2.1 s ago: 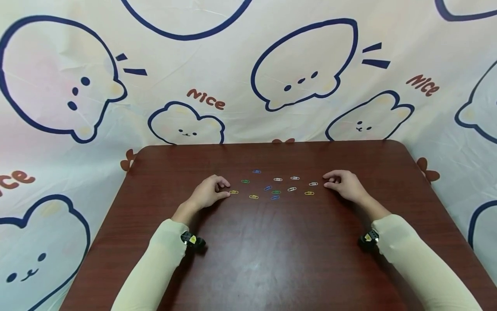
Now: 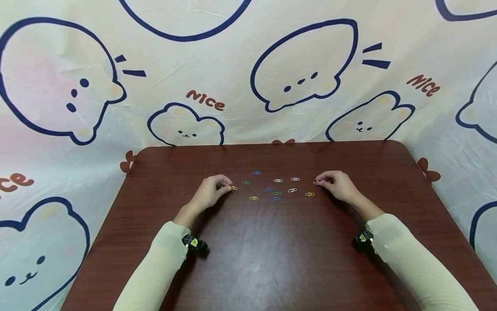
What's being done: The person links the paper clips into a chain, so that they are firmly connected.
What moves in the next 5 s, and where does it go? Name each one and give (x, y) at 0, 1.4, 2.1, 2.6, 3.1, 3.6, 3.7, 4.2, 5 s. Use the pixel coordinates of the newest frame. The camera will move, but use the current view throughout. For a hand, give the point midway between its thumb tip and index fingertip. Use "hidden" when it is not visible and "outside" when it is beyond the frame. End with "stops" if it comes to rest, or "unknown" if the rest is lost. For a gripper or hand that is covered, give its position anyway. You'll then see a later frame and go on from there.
yellow paper clip: (233, 187) (253, 173) (267, 168) (274, 168) (273, 168) (274, 169) (272, 168) (271, 167) (276, 171)
white paper clip: (317, 182) (305, 170) (285, 167) (276, 165) stops
left hand: (226, 188) (244, 174) (258, 168) (265, 168) (265, 168) (264, 168) (263, 168) (262, 170) (263, 173)
right hand: (313, 182) (303, 171) (283, 167) (274, 166) stops

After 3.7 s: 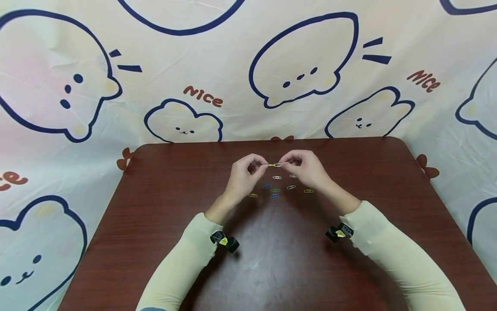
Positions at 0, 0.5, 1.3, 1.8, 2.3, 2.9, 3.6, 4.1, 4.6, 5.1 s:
yellow paper clip: (271, 165) (270, 165) (275, 168) (274, 170) (272, 171) (267, 171) (256, 171) stops
white paper clip: (277, 164) (277, 162) (277, 163) (275, 165) (273, 165) (270, 167) (259, 168) stops
left hand: (262, 165) (261, 168) (262, 171) (266, 166) (266, 167) (260, 168) (248, 168) stops
right hand: (275, 165) (275, 162) (274, 163) (273, 164) (271, 166) (281, 165) (302, 173) (309, 185) (308, 188) (305, 189)

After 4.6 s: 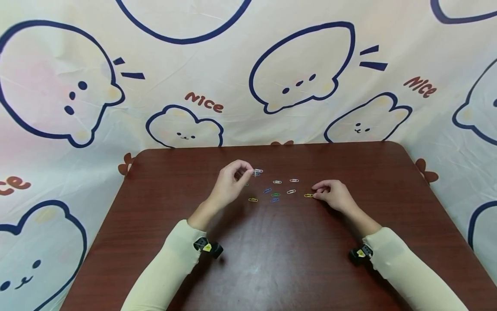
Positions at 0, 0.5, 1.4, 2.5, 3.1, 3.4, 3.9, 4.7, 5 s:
yellow paper clip: (256, 175) (256, 174) (258, 175) (259, 174) (261, 174) (263, 175) (266, 175) stops
white paper clip: (259, 171) (260, 170) (261, 170) (262, 170) (264, 170) (266, 170) (269, 171) stops
yellow paper clip: (308, 195) (307, 195) (308, 195) (305, 180) (300, 177) (294, 174) (281, 171) (273, 170) (272, 170)
left hand: (247, 172) (249, 171) (250, 172) (251, 171) (254, 171) (255, 172) (259, 172) stops
right hand: (308, 192) (305, 193) (305, 196) (303, 180) (297, 177) (291, 175) (279, 171) (270, 170) (270, 171)

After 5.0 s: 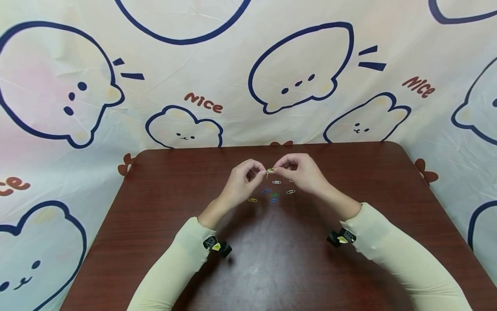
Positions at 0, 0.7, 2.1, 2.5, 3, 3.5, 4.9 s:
white paper clip: (269, 172) (273, 173) (273, 172) (273, 173) (271, 174) (270, 175) (259, 175)
right hand: (270, 171) (272, 171) (275, 168) (273, 169) (270, 170) (270, 171) (295, 174)

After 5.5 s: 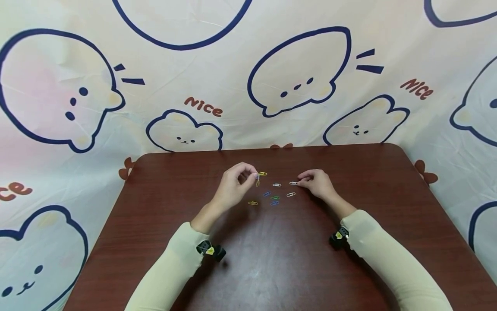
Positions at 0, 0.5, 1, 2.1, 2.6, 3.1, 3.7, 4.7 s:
yellow paper clip: (257, 183) (259, 184) (263, 182) (262, 182) (262, 183) (259, 184) (267, 184) (265, 185)
white paper clip: (294, 183) (293, 184) (293, 184) (296, 181) (297, 171) (291, 172) (279, 172) (270, 175)
right hand: (294, 181) (290, 183) (290, 184) (293, 180) (295, 171) (288, 171) (277, 172) (268, 174)

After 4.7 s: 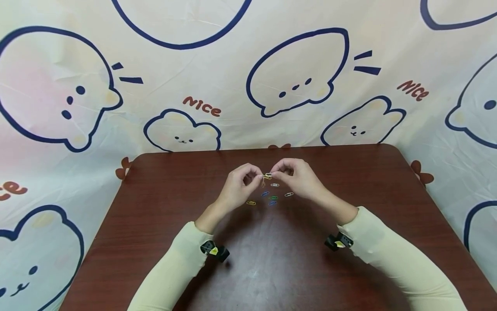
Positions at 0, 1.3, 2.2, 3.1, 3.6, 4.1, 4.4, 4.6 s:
yellow paper clip: (263, 185) hidden (269, 191) (264, 192) (255, 192) (255, 188) (255, 188) (261, 192)
white paper clip: (263, 179) (277, 182) (268, 185) (261, 187) (256, 186) (256, 184) (256, 184) (260, 186)
yellow paper clip: (267, 177) (275, 176) (268, 178) (258, 181) stops
right hand: (267, 174) (272, 171) (266, 174) (277, 177) (287, 183) (287, 191) stops

